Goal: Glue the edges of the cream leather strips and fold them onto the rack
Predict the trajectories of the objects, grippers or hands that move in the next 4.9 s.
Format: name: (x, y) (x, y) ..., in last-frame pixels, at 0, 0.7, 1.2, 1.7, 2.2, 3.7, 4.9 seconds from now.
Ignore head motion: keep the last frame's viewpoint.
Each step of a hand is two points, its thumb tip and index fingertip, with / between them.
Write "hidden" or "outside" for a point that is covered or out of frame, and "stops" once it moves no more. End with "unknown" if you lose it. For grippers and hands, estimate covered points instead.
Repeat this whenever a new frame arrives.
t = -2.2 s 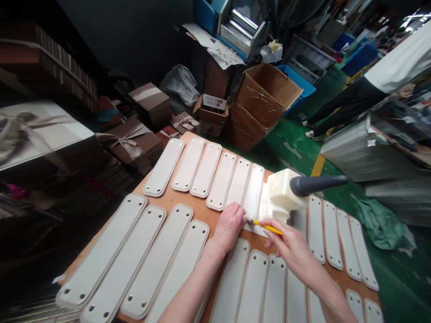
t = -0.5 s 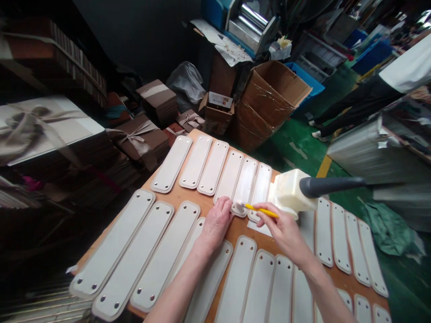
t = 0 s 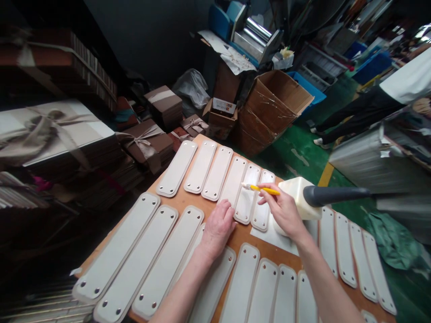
yellow-handled glue brush: (261, 188) (238, 215) (238, 189) (236, 206) (232, 155) (221, 184) (201, 191)
left hand: (230, 221)/(235, 214) (222, 215)/(226, 215) (222, 214)/(226, 216) (221, 213)/(222, 219) (209, 206)/(212, 200) (207, 202)/(208, 206) (192, 196)/(196, 194)
right hand: (263, 193)/(257, 189) (242, 216)/(235, 213) (239, 192)/(233, 188) (240, 210)/(234, 207) (231, 158)/(229, 155) (222, 191)/(219, 188) (203, 192)/(199, 190)

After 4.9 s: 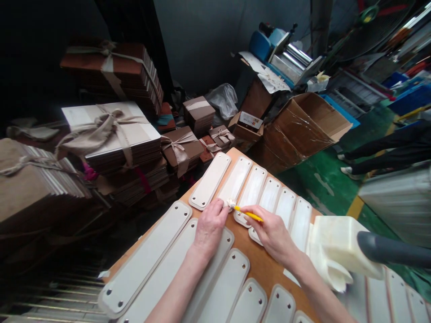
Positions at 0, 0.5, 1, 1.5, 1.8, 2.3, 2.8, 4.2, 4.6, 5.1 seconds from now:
yellow-handled glue brush: (244, 212) (243, 185) (245, 192) (253, 195) (248, 172) (224, 171) (230, 187) (229, 193) (229, 209) outside
left hand: (226, 213)/(229, 211) (225, 213)/(228, 212) (224, 213)/(227, 215) (225, 213)/(226, 217) (206, 206)/(208, 200) (204, 206)/(204, 201) (205, 206)/(204, 202) (198, 209)/(193, 181) (198, 208)/(195, 181) (151, 253)/(153, 240)
right hand: (248, 214)/(241, 209) (241, 187)/(237, 184) (246, 198)/(241, 194) (259, 193)/(254, 192) (250, 175)/(246, 171) (223, 174)/(219, 171) (233, 189)/(229, 187) (229, 199)/(227, 195) (231, 212)/(228, 207) outside

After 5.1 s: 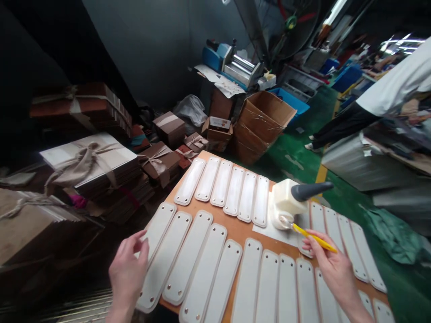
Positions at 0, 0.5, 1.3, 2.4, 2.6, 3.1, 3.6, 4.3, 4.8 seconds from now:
yellow-handled glue brush: (308, 235) (298, 225) (313, 246) (313, 256) (313, 258) (163, 257) (148, 250) (151, 243) (152, 242)
left hand: (147, 239)/(146, 233) outside/(170, 315) outside outside outside/(126, 317) (115, 291)/(108, 306) (118, 289)/(113, 293) (118, 286)/(122, 286) (107, 290)/(112, 291)
right hand: (309, 238)/(305, 231) (299, 229)/(293, 225) (318, 253)/(308, 245) unknown

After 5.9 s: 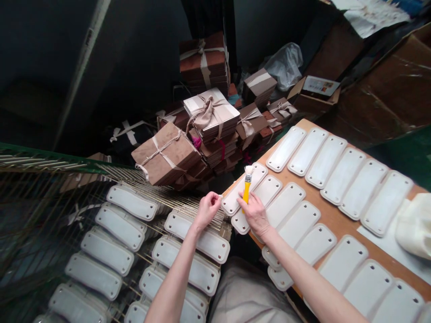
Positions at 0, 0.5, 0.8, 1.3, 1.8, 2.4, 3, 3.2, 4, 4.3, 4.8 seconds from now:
yellow-handled glue brush: (247, 185) (247, 184) (247, 185) (247, 184) (247, 184) (246, 184) (270, 191) (270, 187) (251, 209) (260, 183) (247, 211)
left hand: (221, 200)/(220, 204) (217, 197)/(218, 199) (218, 198)/(220, 200) (215, 185)/(214, 194) (224, 194)/(219, 197) (219, 200)/(216, 204) (221, 205)/(218, 211) stops
right hand: (241, 203)/(237, 200) (242, 203)/(237, 200) (242, 203)/(237, 201) (243, 203)/(237, 200) (243, 203)/(237, 200) (242, 203)/(237, 199) (270, 203)/(265, 190) (269, 193)/(266, 182) (253, 215)/(248, 205) (259, 188)/(256, 179) (247, 218)/(240, 209)

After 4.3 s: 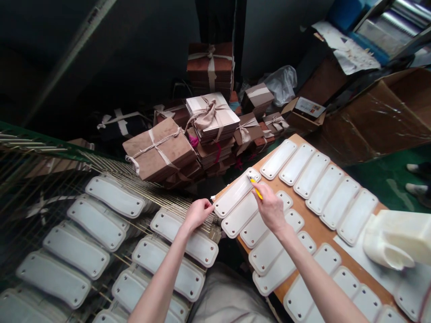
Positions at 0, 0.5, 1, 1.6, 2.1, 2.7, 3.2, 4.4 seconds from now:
yellow-handled glue brush: (255, 188) (241, 214) (253, 213) (277, 205) (254, 240) (250, 238) (272, 206) (292, 225)
left hand: (213, 207)/(211, 213) (213, 207)/(212, 213) (212, 207)/(210, 211) (222, 226)/(220, 229) (224, 225)/(221, 229) (223, 223)/(222, 227) (223, 224)/(222, 228) (254, 239)/(248, 244)
right hand: (254, 193)/(251, 184) (240, 221)/(234, 212) (255, 222)/(250, 214) (277, 211)/(273, 203) (255, 250)/(249, 240) (252, 248)/(246, 239) (271, 215)/(266, 206) (293, 234)/(287, 224)

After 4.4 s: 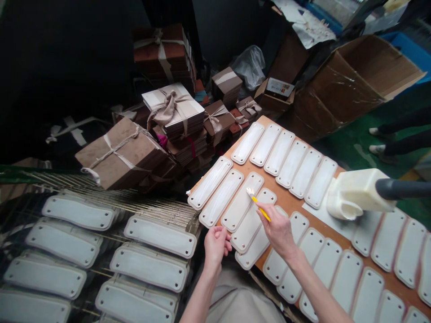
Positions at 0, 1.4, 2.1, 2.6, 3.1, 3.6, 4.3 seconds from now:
yellow-handled glue brush: (259, 205) (245, 238) (224, 217) (231, 174) (239, 218) (278, 216) (272, 220)
left hand: (228, 225)/(225, 230) (226, 226)/(224, 230) (208, 227)/(210, 232) (208, 228)/(209, 233) (214, 231)/(215, 235) (240, 242)/(235, 251) (239, 242)/(236, 248)
right hand: (259, 213)/(255, 205) (250, 241)/(244, 235) (224, 224)/(220, 218) (229, 180)/(226, 174) (242, 226)/(236, 218) (277, 225)/(273, 215) (273, 231)/(267, 221)

